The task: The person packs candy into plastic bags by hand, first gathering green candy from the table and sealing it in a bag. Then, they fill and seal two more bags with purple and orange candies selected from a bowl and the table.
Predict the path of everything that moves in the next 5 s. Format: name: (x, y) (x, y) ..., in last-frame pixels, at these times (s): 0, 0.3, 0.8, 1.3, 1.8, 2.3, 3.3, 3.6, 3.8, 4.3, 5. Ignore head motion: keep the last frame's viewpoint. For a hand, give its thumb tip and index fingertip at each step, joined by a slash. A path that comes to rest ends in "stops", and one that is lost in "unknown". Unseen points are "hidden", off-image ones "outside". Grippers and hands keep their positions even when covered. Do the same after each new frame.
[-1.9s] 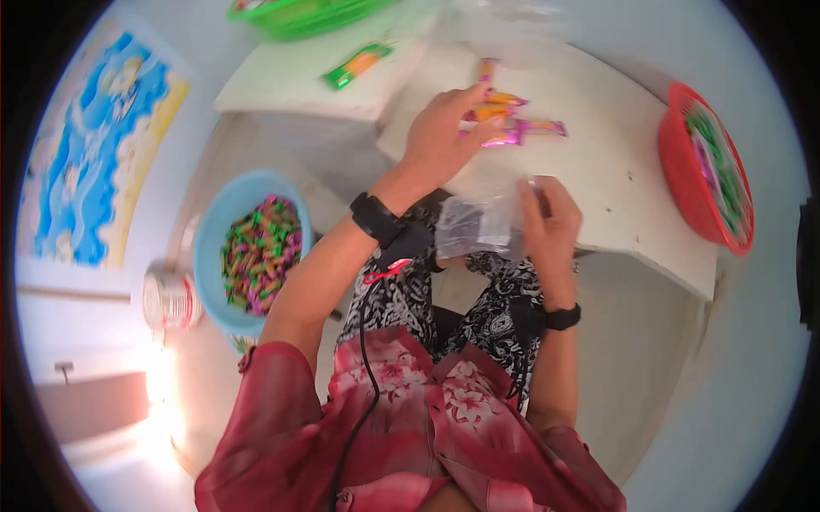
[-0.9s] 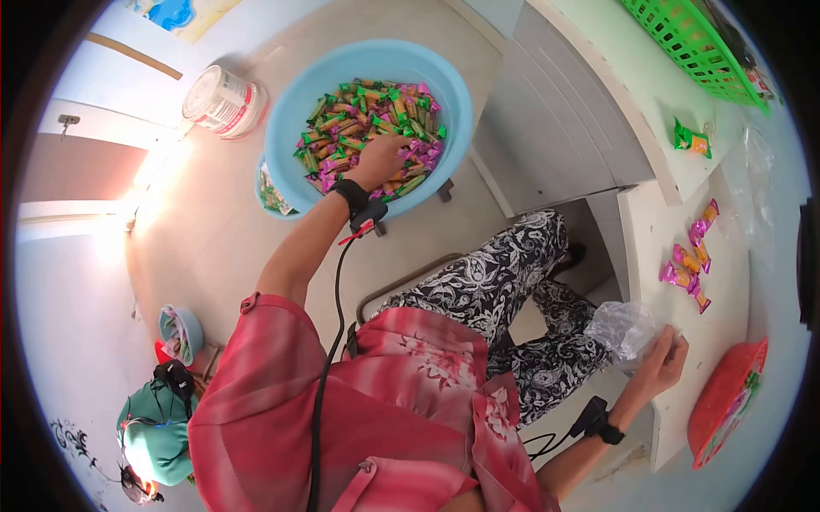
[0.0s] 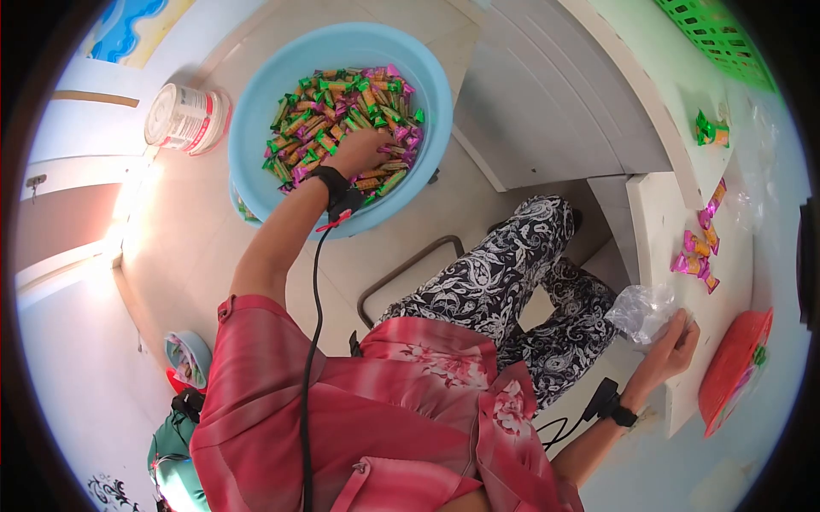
clear zip bag with white label: (641, 312) (640, 311) (639, 307) (665, 326) (680, 331) (680, 334) (644, 357) (650, 349) (659, 334) (675, 317) (681, 319)
handful of purple and orange candies: hidden (395, 126) (454, 142) (724, 286) hidden hidden hidden hidden hidden hidden hidden
left hand: (387, 154)/(391, 143) (393, 134)/(392, 131) (435, 130)/(455, 129) (704, 289)/(722, 293) (723, 294)/(740, 273) (701, 328)/(707, 312) (678, 336)/(669, 331) (686, 321)/(672, 319) (689, 313)/(677, 308) (658, 355)/(688, 346) (653, 338)/(663, 338)
right hand: (683, 313)/(676, 319) (682, 315)/(675, 319) (687, 322)/(679, 326) (694, 352)/(692, 348) (697, 363)/(709, 357) (689, 364)/(696, 357) (690, 364)/(686, 354) (693, 358)/(685, 358) (700, 341)/(693, 341) (697, 313)/(696, 313) (708, 276)/(713, 269)

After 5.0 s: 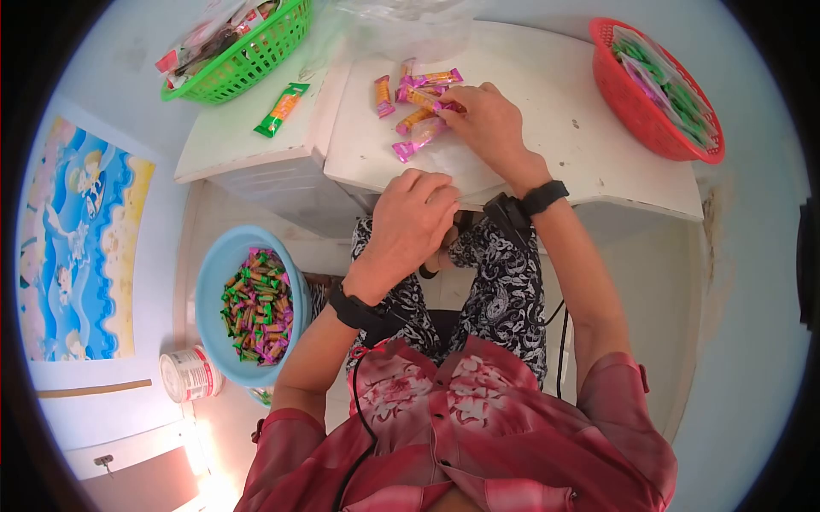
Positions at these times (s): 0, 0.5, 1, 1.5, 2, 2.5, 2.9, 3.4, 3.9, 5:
clear zip bag with white label: (455, 164) (468, 148) (453, 123) (489, 150) (493, 153) (495, 154) (489, 150) (479, 154) (440, 156) (476, 153)
purple and orange wrapped candy: (427, 100) (538, 95) (528, 149) (518, 155) (520, 144) (514, 212) (520, 218) (518, 220) (537, 208) (486, 134)
left hand: (451, 206)/(454, 194) (445, 176)/(446, 173) (451, 166)/(460, 163) (495, 233)/(495, 218) (450, 186)/(450, 178) (461, 201)/(459, 200) (463, 196)/(463, 191) (462, 191)/(456, 173) (457, 188)/(471, 178) (458, 186)/(458, 164)
right hand: (448, 112)/(447, 102) (554, 123)/(553, 116) (550, 186)/(552, 177) (543, 176)/(543, 171) (545, 170)/(545, 161) (542, 234)/(540, 231) (545, 238)/(545, 237) (547, 239)/(547, 235) (564, 233)/(565, 228) (513, 145)/(512, 139)

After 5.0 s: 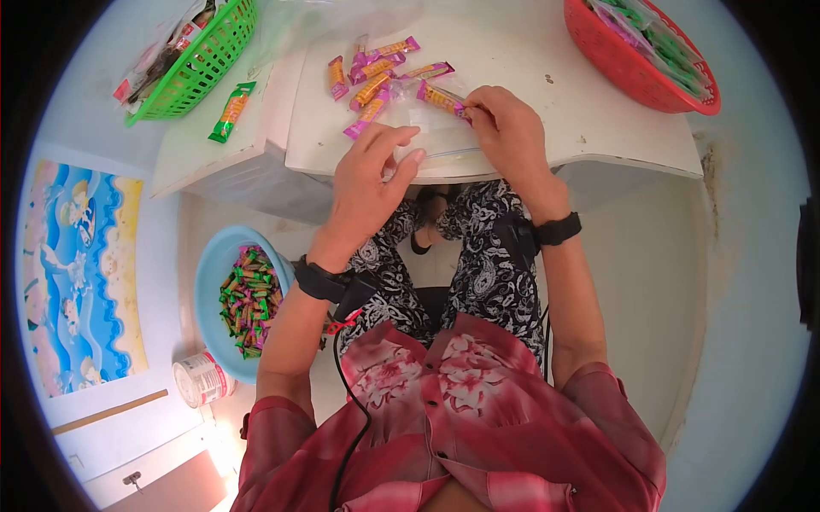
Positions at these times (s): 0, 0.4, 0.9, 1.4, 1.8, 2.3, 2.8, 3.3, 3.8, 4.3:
purple and orange wrapped candy: (443, 100) (482, 147) (461, 170) (423, 140) (416, 128) (411, 128) (395, 123) (392, 125) (412, 146) (396, 130)
purple and orange wrapped candy: (428, 72) (428, 72) (428, 72) (428, 72) (428, 72) (428, 72) (428, 72) (452, 51) (475, 172) (445, 137)
left hand: (417, 160)/(415, 137) (411, 160)/(410, 156) (410, 149)/(411, 143) (433, 178)/(436, 170) (407, 169)/(407, 162) (437, 167)/(428, 142) (422, 158)/(417, 148) (420, 158)/(415, 145) (421, 155)/(420, 139) (441, 171)/(444, 154)
right hand: (476, 108)/(473, 101) (514, 175)/(512, 171) (489, 186)/(489, 186) (453, 165)/(451, 165) (448, 169)/(445, 158) (498, 104)/(500, 95) (454, 55)/(442, 53) (470, 64)/(470, 57) (488, 197)/(495, 181) (452, 157)/(463, 147)

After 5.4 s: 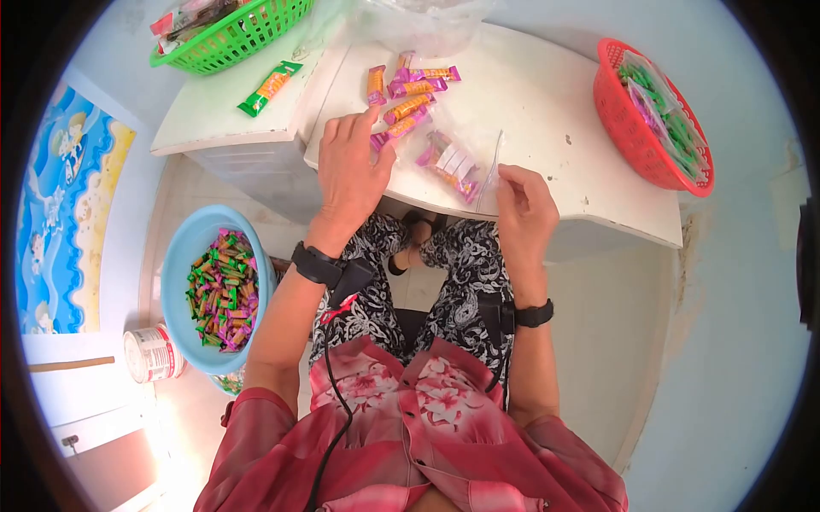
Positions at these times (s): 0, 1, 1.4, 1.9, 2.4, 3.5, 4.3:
clear zip bag with white label: (454, 163) (473, 155) (490, 152) (489, 149) (461, 158) (453, 165) (434, 148)
purple and orange wrapped candy: (451, 154) hidden hidden hidden (455, 159) (450, 170) hidden
purple and orange wrapped candy: (400, 128) (516, 192) (530, 184) (495, 157) (471, 145) (458, 154) hidden
left hand: (389, 141)/(379, 112) (469, 196)/(472, 166) (493, 176)/(485, 165) (498, 177)/(495, 169) (421, 130)/(418, 110) (447, 127)/(443, 124) (421, 153)/(428, 111)
right hand: (505, 180)/(504, 170) (548, 206)/(558, 189) (552, 195)/(565, 187) (502, 171)/(518, 155) (499, 171)/(503, 154) (485, 137)/(494, 127) (485, 127)/(490, 123)

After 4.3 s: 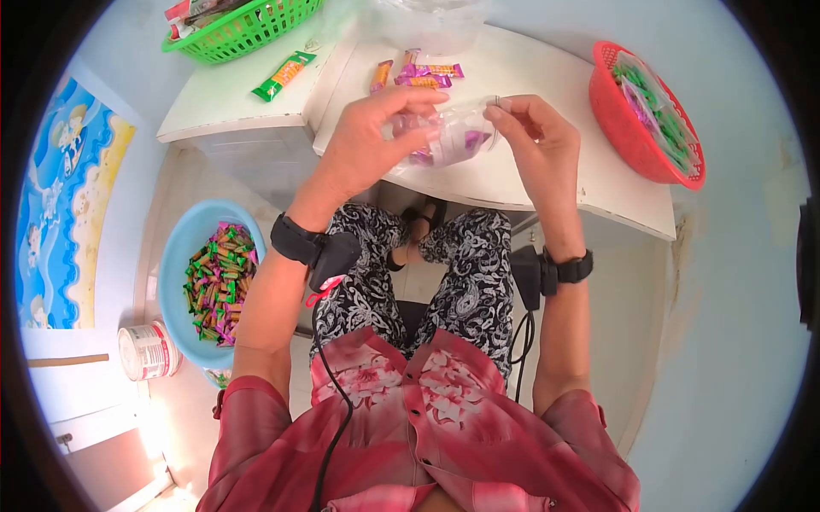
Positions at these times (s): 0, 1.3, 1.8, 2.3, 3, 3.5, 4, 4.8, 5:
clear zip bag with white label: (445, 134) (458, 155) (458, 153) (452, 138) (440, 118) (467, 152) (451, 145) (492, 149) (508, 159)
purple and orange wrapped candy: hidden (440, 171) (447, 175) (453, 164) (433, 143) (455, 169) (436, 167) hidden hidden
purple and orange wrapped candy: hidden (458, 143) (454, 141) (444, 125) (452, 131) (456, 134) (440, 132) hidden hidden
purple and orange wrapped candy: (408, 95) (408, 95) (408, 95) (408, 95) (408, 95) (408, 95) (413, 92) (541, 164) (559, 168)
left hand: (432, 139)/(439, 100) (398, 139)/(394, 111) (414, 166)/(421, 139) (390, 171)/(391, 140) (372, 179)/(374, 151) (379, 152)/(380, 123) (398, 101)/(399, 84) (492, 145)/(489, 123) (516, 146)/(501, 130)
right hand: (493, 116)/(497, 113) (483, 196)/(509, 174) (483, 165)/(522, 138) (480, 112)/(484, 85) (465, 84)/(465, 67) (515, 157)/(527, 137) (474, 164)/(478, 148) (558, 184)/(559, 168) (575, 187)/(579, 174)

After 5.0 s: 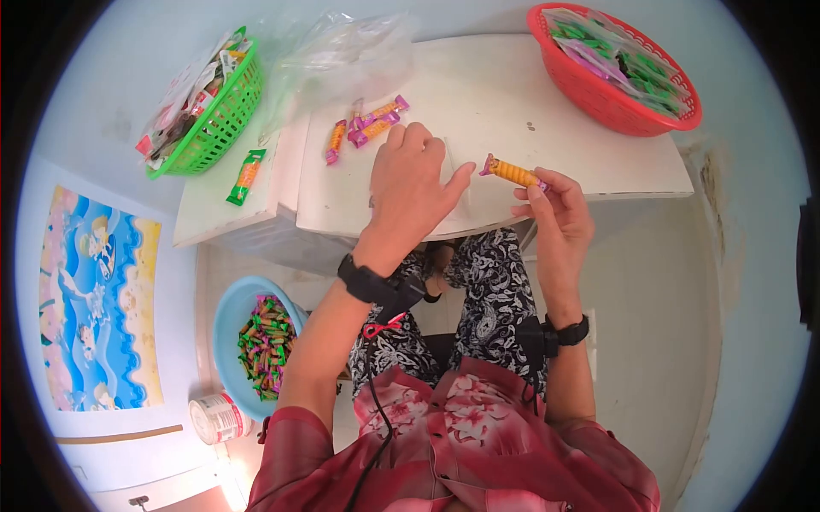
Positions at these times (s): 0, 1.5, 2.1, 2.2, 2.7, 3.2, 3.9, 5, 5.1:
clear zip bag with white label: (455, 186) (424, 176) (387, 195) (380, 196) (419, 184) (418, 183) (414, 190) (404, 198) (402, 197)
purple and orange wrapped candy: hidden hidden hidden hidden (414, 211) (414, 211) (396, 212) hidden hidden
purple and orange wrapped candy: (512, 173) (469, 154) (452, 157) (454, 163) (435, 158) (425, 163) (427, 174) hidden hidden
left hand: (460, 168)/(439, 159) (428, 161)/(425, 159) (443, 172)/(441, 167) (435, 175)/(431, 163) (377, 187)/(357, 150) (379, 186)/(362, 142) (372, 194)/(341, 148) (406, 153)/(416, 135) (401, 152)/(412, 131)
right hand: (535, 188)/(536, 171) (495, 169)/(494, 158) (449, 167)/(454, 149) (449, 172)/(455, 156) (461, 153)/(463, 146) (450, 161)/(449, 158) (475, 159)/(467, 141) (428, 215)/(430, 150) (431, 201)/(433, 143)

